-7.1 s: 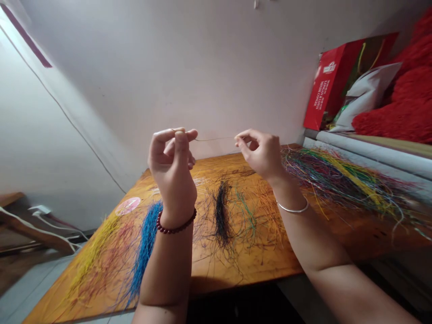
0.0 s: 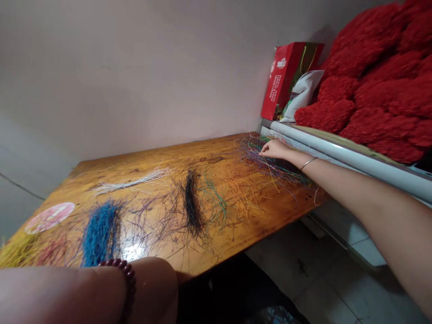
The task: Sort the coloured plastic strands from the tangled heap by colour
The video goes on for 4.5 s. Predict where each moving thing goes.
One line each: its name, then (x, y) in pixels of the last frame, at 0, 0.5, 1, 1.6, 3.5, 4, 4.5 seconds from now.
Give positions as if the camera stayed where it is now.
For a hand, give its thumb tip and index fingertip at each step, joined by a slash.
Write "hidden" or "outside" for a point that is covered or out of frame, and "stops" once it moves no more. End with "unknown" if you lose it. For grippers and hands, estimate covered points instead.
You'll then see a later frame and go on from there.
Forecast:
single yellow strand: hidden hidden (274, 142) (267, 138) (222, 169) hidden hidden
right hand: (260, 155)/(262, 155) (267, 149)/(266, 150) (272, 143)/(271, 145) (264, 154)/(261, 154) (238, 163)/(235, 163) (237, 161)/(234, 163) (239, 158)/(236, 160)

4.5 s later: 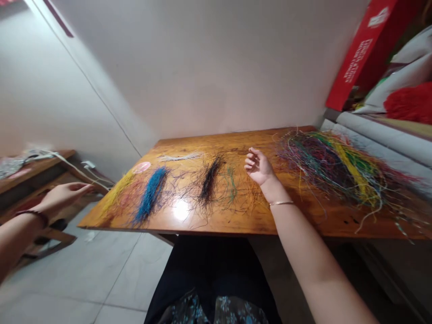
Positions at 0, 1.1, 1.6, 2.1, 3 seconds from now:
single yellow strand: hidden (93, 175) (111, 190) hidden hidden
left hand: (99, 183)/(97, 189) (92, 174)/(90, 174) (109, 190)/(106, 192) (120, 185)/(115, 185) (216, 161)/(218, 159)
right hand: (251, 149)/(251, 151) (252, 148)/(253, 150) (251, 148)/(253, 151) (249, 149)/(250, 152) (278, 164)/(284, 160)

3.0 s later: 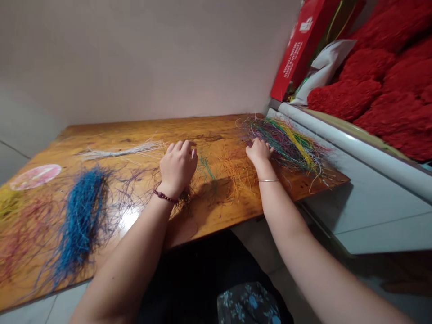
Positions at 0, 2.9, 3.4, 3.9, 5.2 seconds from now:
thick bunch of yellow strands: (296, 142) hidden hidden hidden (387, 14)
left hand: (195, 151)/(195, 148) (177, 149)/(180, 149) stops

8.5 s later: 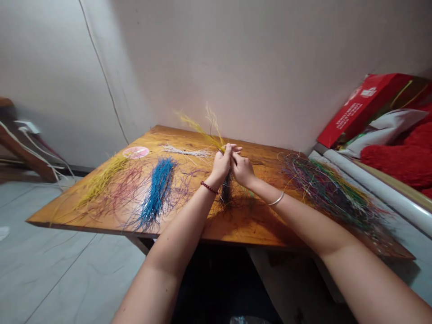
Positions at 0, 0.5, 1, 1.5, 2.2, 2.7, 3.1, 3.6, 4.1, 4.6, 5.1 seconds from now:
thick bunch of yellow strands: (216, 143) (201, 150) (203, 150) stops
small wisp of yellow strands: hidden hidden (240, 184) (240, 185) (252, 172) (258, 169) (265, 169) (258, 188) (256, 197) (275, 187) (279, 167)
single pale yellow strand: hidden hidden (240, 210) (240, 210) (240, 210) (240, 210) (240, 210) (240, 210) (243, 206) (281, 194) (289, 165)
left hand: (231, 142)/(236, 147) (201, 141)/(205, 149) (204, 144)/(205, 151) (207, 146)/(209, 153) (208, 147)/(209, 154) unknown
right hand: (228, 156)/(224, 155) (263, 150)/(257, 151) (244, 178)/(244, 178) (238, 184)/(238, 183) (249, 171)/(248, 173) (255, 169)/(255, 171) (262, 168)/(262, 164) (248, 190)/(249, 190) (244, 207)/(241, 205) (271, 187)/(268, 188) (285, 163)/(281, 173)

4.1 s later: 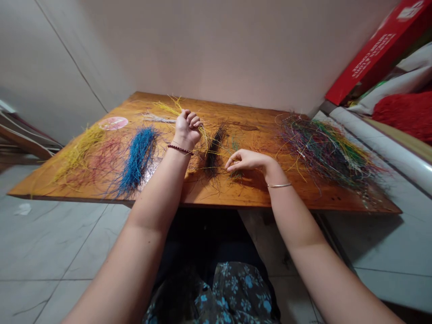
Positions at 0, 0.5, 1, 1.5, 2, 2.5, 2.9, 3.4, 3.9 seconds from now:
thick bunch of yellow strands: (182, 113) (182, 114) (184, 114) (208, 111) (217, 106) (233, 105) (237, 108) (235, 110) (232, 110)
small wisp of yellow strands: (242, 162) (259, 148) (266, 125) (249, 129) (258, 123) (264, 119) (263, 121) (265, 125) (255, 126)
single pale yellow strand: (216, 167) (241, 143) (262, 108) hidden hidden hidden hidden hidden hidden
left hand: (187, 110)/(185, 117) (186, 110)/(185, 118) (190, 110)/(188, 117) (224, 113)/(228, 118) (228, 117)/(233, 123) (241, 127)/(243, 133) (244, 131)/(239, 139) (241, 128)/(239, 137) (237, 128)/(237, 136)
right hand: (228, 173)/(227, 172) (253, 148)/(253, 150) (274, 118)/(269, 133) (247, 125)/(249, 141) (253, 125)/(254, 131) (251, 128)/(250, 121) (247, 131)/(246, 122) (253, 125)/(252, 129) (273, 117)/(270, 120)

